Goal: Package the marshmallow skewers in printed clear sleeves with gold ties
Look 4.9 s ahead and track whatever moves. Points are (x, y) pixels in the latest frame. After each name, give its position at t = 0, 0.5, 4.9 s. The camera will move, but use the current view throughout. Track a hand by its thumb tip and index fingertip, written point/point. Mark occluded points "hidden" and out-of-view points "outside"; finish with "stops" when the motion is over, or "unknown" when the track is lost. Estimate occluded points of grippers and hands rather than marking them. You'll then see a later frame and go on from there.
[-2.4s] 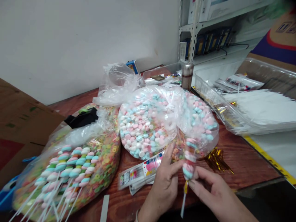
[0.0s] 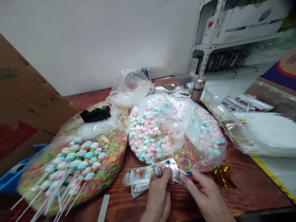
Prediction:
printed clear sleeve: (170, 169) (171, 169) (175, 160)
left hand: (171, 167)/(169, 168) (166, 164)/(166, 170) (175, 149)/(177, 152)
right hand: (183, 179)/(180, 182) (201, 183)/(193, 178) unknown

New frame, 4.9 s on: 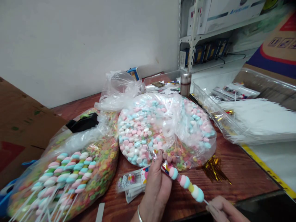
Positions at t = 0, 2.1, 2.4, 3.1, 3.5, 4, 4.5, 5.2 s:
printed clear sleeve: (161, 163) (161, 163) (161, 161) (166, 158) (171, 160) (166, 159) (174, 160) (168, 157)
left hand: (163, 151)/(164, 154) (163, 153)/(166, 159) (163, 153)/(166, 157) (166, 154)/(173, 160) (171, 156)/(180, 158) (167, 152)/(171, 155) (175, 158)/(187, 163) (168, 151)/(171, 154)

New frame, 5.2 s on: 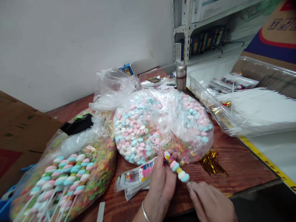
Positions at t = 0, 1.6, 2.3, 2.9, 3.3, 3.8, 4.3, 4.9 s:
printed clear sleeve: (164, 154) (157, 155) (161, 157) (154, 154) (157, 156) (164, 159) (166, 155) (168, 152)
pastel marshmallow skewer: (176, 168) (170, 167) (168, 165) (162, 160) (162, 162) (165, 161) (167, 156) (168, 153)
left hand: (164, 149)/(167, 151) (159, 150)/(163, 153) (163, 155)/(170, 154) (159, 156)/(165, 153) (156, 151)/(161, 152) (165, 157)/(172, 157) (177, 166)/(181, 161) (178, 169)/(184, 166)
right hand: (191, 191)/(188, 188) (186, 190)/(180, 183) (179, 177)/(175, 186) (178, 175)/(176, 188) (178, 184)/(178, 190) (176, 177)/(175, 183) (180, 168)/(177, 174) (182, 170)/(182, 180)

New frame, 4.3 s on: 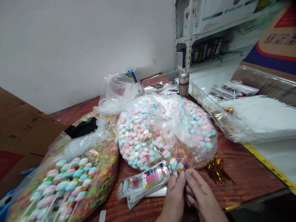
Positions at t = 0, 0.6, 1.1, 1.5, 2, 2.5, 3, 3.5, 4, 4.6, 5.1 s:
printed clear sleeve: (171, 160) (173, 157) (173, 161) (172, 176) (179, 167) (174, 160) (175, 157) (177, 159) (179, 157) (192, 160) (190, 159)
pastel marshmallow skewer: (172, 162) (173, 158) (173, 161) (172, 176) (179, 167) (174, 160) (175, 157) (177, 159) (179, 157) (192, 160) (190, 159)
left hand: (183, 171)/(186, 167) (184, 175)/(190, 171) (190, 177)/(196, 180) (190, 198)/(191, 181) (193, 186)/(192, 183) (187, 172)/(182, 168) (182, 169)/(180, 167) (180, 172)/(179, 171) (179, 172)/(178, 168) (177, 169)/(183, 165) (176, 168)/(180, 163)
right hand: (186, 174)/(183, 180) (188, 176)/(187, 186) (191, 178)/(188, 179) (191, 188)/(191, 197) (191, 188)/(184, 198) (232, 173)/(230, 179) (234, 171)/(229, 174) (225, 170)/(221, 172) (227, 170)/(221, 168) (224, 163)/(220, 162) (228, 161)/(224, 156)

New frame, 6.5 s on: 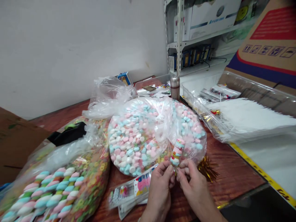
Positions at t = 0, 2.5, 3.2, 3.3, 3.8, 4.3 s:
printed clear sleeve: (134, 187) (135, 194) (131, 192) (131, 192) (145, 177) (148, 182)
left hand: (174, 164)/(175, 167) outside (149, 206)/(153, 211) (148, 206)/(152, 212) (143, 177)/(147, 175) (138, 178)/(141, 180)
right hand: (178, 169)/(178, 169) (145, 174)/(146, 178) (142, 178)/(138, 183) (145, 179)/(140, 178) (152, 179)/(153, 170) (159, 179)/(160, 191)

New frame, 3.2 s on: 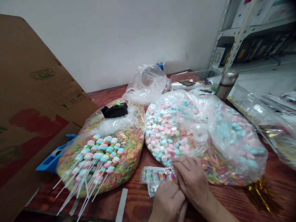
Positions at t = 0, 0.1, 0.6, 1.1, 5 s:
printed clear sleeve: (163, 175) (164, 174) (188, 168) (191, 175) (198, 174)
left hand: (183, 195)/(186, 201) (182, 195)/(185, 202) (191, 167)/(192, 167) (183, 166)/(182, 168) (196, 162)/(194, 157)
right hand: (178, 167)/(173, 170) (186, 169)/(179, 166) (201, 173)/(197, 164) (208, 176)/(204, 188) unknown

